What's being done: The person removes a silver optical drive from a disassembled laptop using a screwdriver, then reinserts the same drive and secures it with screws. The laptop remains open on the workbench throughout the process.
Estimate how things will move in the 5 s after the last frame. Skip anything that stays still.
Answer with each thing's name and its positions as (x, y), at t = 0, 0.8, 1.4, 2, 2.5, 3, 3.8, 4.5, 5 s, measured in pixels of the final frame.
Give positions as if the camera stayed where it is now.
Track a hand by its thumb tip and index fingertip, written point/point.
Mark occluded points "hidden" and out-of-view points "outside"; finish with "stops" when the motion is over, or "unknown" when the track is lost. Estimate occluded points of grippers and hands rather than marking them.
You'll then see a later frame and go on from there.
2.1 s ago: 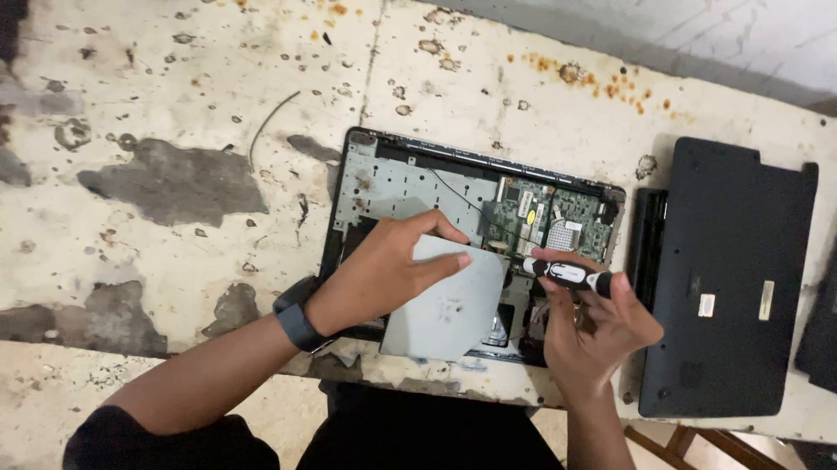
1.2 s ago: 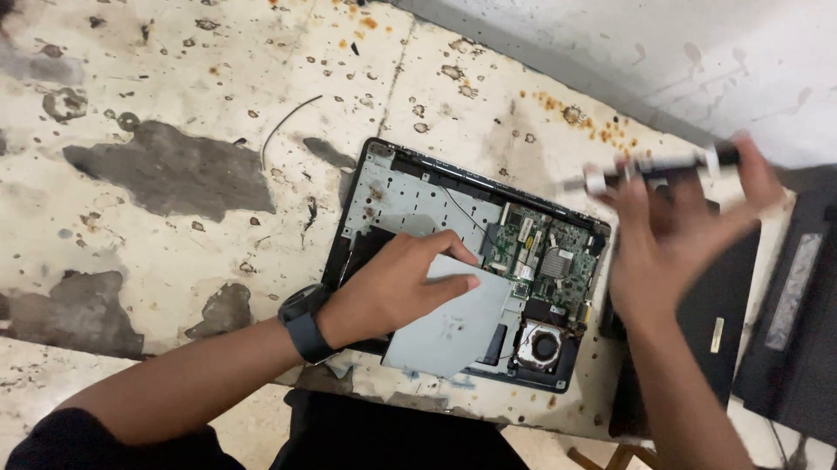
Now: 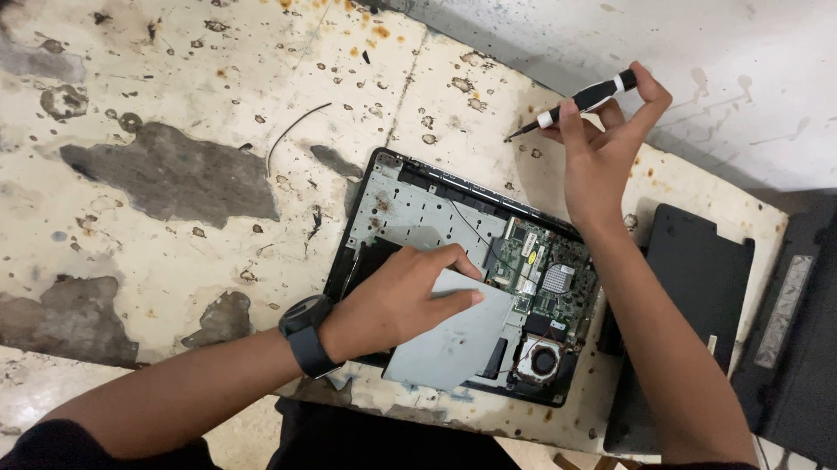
silver optical drive: (452, 333) (446, 313) (439, 307) stops
black and white screwdriver: (581, 102) (586, 121) (598, 124) (606, 124) (616, 125) (699, 159) outside outside outside
left hand: (481, 296)/(474, 285) (468, 286)/(465, 262) (505, 188)/(510, 151) (520, 159)/(513, 163) (513, 156)/(510, 155) (590, 218)/(577, 188) (636, 445)/(660, 442) (614, 421)/(642, 410) (589, 405)/(596, 400)
right hand: (568, 100)/(628, 74) (576, 119)/(632, 93) (585, 125)/(643, 92) (591, 124)/(644, 91) (604, 125)/(659, 92) (683, 163)/(773, 132) outside outside/(709, 452) outside

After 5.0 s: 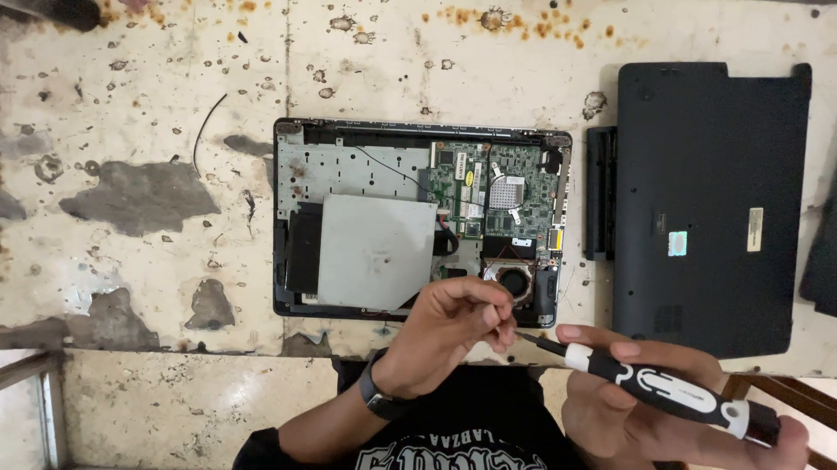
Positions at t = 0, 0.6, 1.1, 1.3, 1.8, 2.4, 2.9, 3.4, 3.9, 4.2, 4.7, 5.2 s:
black and white screwdriver: (654, 385) (632, 408) (623, 392) (621, 396) (604, 417) (600, 417) (607, 418) (597, 431) (614, 424) (626, 417) (626, 432) (610, 415)
left hand: (498, 314)/(506, 308) (493, 336)/(503, 332) (490, 338)/(498, 330) (493, 338)/(501, 331) (496, 335)/(500, 332) (497, 337)/(505, 332) (501, 335)/(512, 333) (504, 342)/(513, 344) (514, 339)/(519, 343) (516, 340)/(524, 339) (518, 354)/(519, 350) (508, 328)/(514, 330)
right hand: (782, 424)/(620, 360) (584, 393)/(602, 356) (580, 384)/(605, 358) (693, 425)/(606, 362) (579, 417)/(593, 382) (597, 426)/(609, 392) (585, 378)/(614, 388) (608, 441)/(588, 398) (613, 397)/(562, 358) (616, 387)/(564, 352) (622, 404)/(567, 367) (606, 388)/(559, 357)

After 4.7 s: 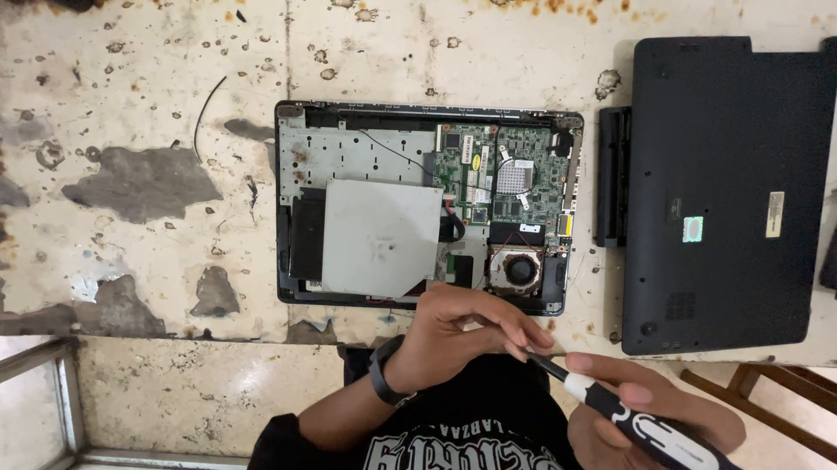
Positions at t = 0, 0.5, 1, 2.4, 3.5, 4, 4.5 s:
black and white screwdriver: (636, 423) (618, 405) (618, 348) (651, 393) (630, 400) (645, 392) (661, 333)
left hand: (524, 343)/(526, 340) (514, 318)/(521, 319) (509, 294)/(518, 287) (502, 339)/(512, 323) (501, 338)/(511, 320) (505, 338)/(513, 311) (374, 274)/(358, 187)
right hand: (631, 395)/(574, 357) (615, 378)/(566, 346) (580, 329)/(712, 399) (576, 377)/(602, 346) (577, 387)/(585, 350) (597, 394)/(602, 348) (619, 310)/(787, 381)

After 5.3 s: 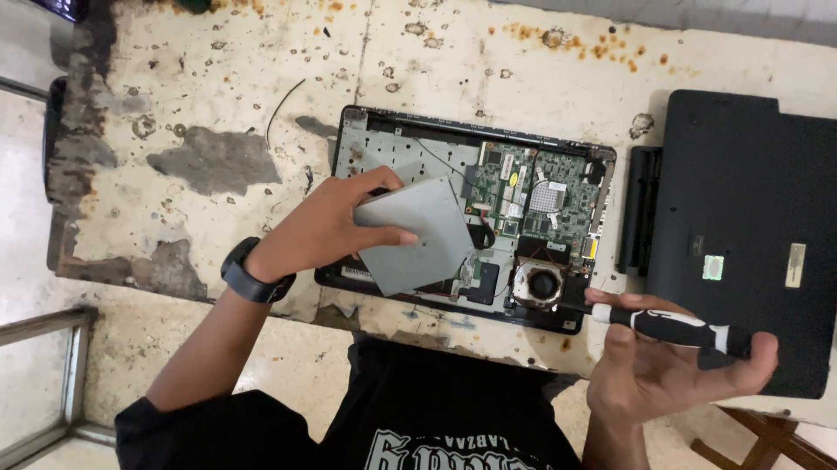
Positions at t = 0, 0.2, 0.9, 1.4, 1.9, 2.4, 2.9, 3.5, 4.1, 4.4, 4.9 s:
silver optical drive: (413, 236) (448, 225) (483, 224) (478, 213) (468, 219) (455, 225) (458, 225) stops
black and white screwdriver: (660, 326) (673, 320) (595, 249) (588, 242) (561, 238) (553, 241) (552, 241) (552, 249) (567, 248) (567, 242) (561, 238)
left hand: (411, 237)/(402, 209) (435, 221)/(438, 166) (482, 235)/(490, 167) (481, 228)/(495, 154) (474, 230)/(487, 154) stops
right hand: (629, 319)/(755, 338) (646, 312)/(776, 343) (578, 250)/(643, 253) (575, 245)/(635, 244) (554, 244)/(594, 245) (557, 252)/(582, 246) (545, 258)/(588, 253) (552, 252)/(587, 260) (560, 252)/(611, 255) (553, 249)/(613, 246) (536, 250)/(607, 239)

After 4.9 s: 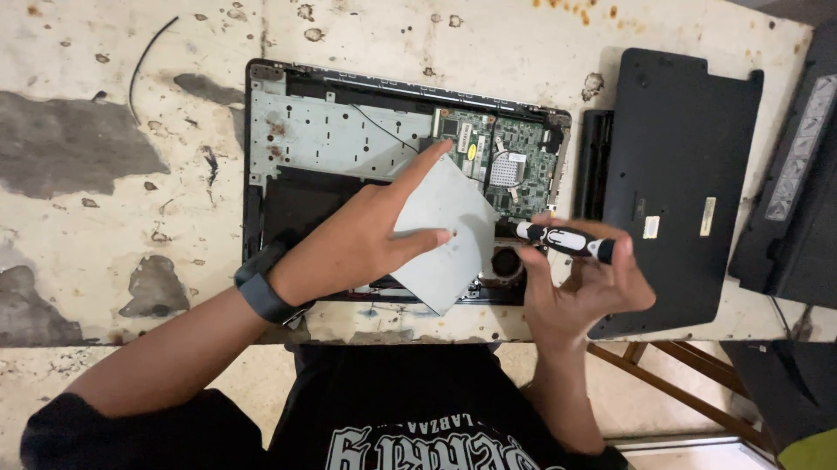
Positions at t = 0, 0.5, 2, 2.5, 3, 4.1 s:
silver optical drive: (441, 232) (443, 231) (442, 233) (444, 268) (437, 258) (303, 233)
black and white screwdriver: (560, 240) (562, 238) (559, 236) (623, 307) (668, 120) (708, 270)
left hand: (449, 235)/(453, 140) (449, 232)/(452, 138) (454, 234)/(453, 140) (443, 250)/(463, 158) (432, 245)/(412, 190) (293, 125)/(281, 99)
right hand: (525, 250)/(622, 247) (535, 228)/(623, 245) (537, 244)/(614, 236) (777, 384)/(615, 297) (670, 123)/(754, 69) (713, 280)/(774, 281)

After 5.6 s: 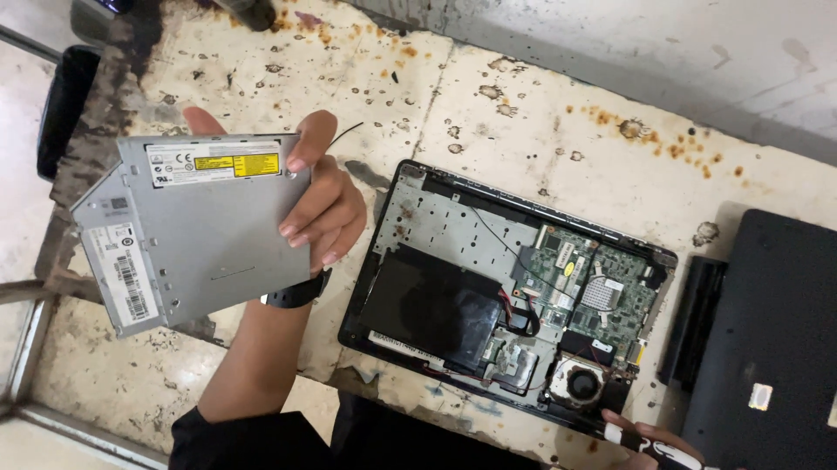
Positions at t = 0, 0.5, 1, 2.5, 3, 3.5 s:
silver optical drive: (194, 228) (269, 307) (268, 280) (414, 324) (470, 330) (439, 297)
black and white screwdriver: hidden outside outside outside (646, 464) (645, 465)
left hand: (186, 112)/(291, 172) (222, 190)/(273, 230) (242, 285)/(231, 255) (385, 318)/(343, 301) (437, 332)/(430, 276) (411, 310)/(390, 251)

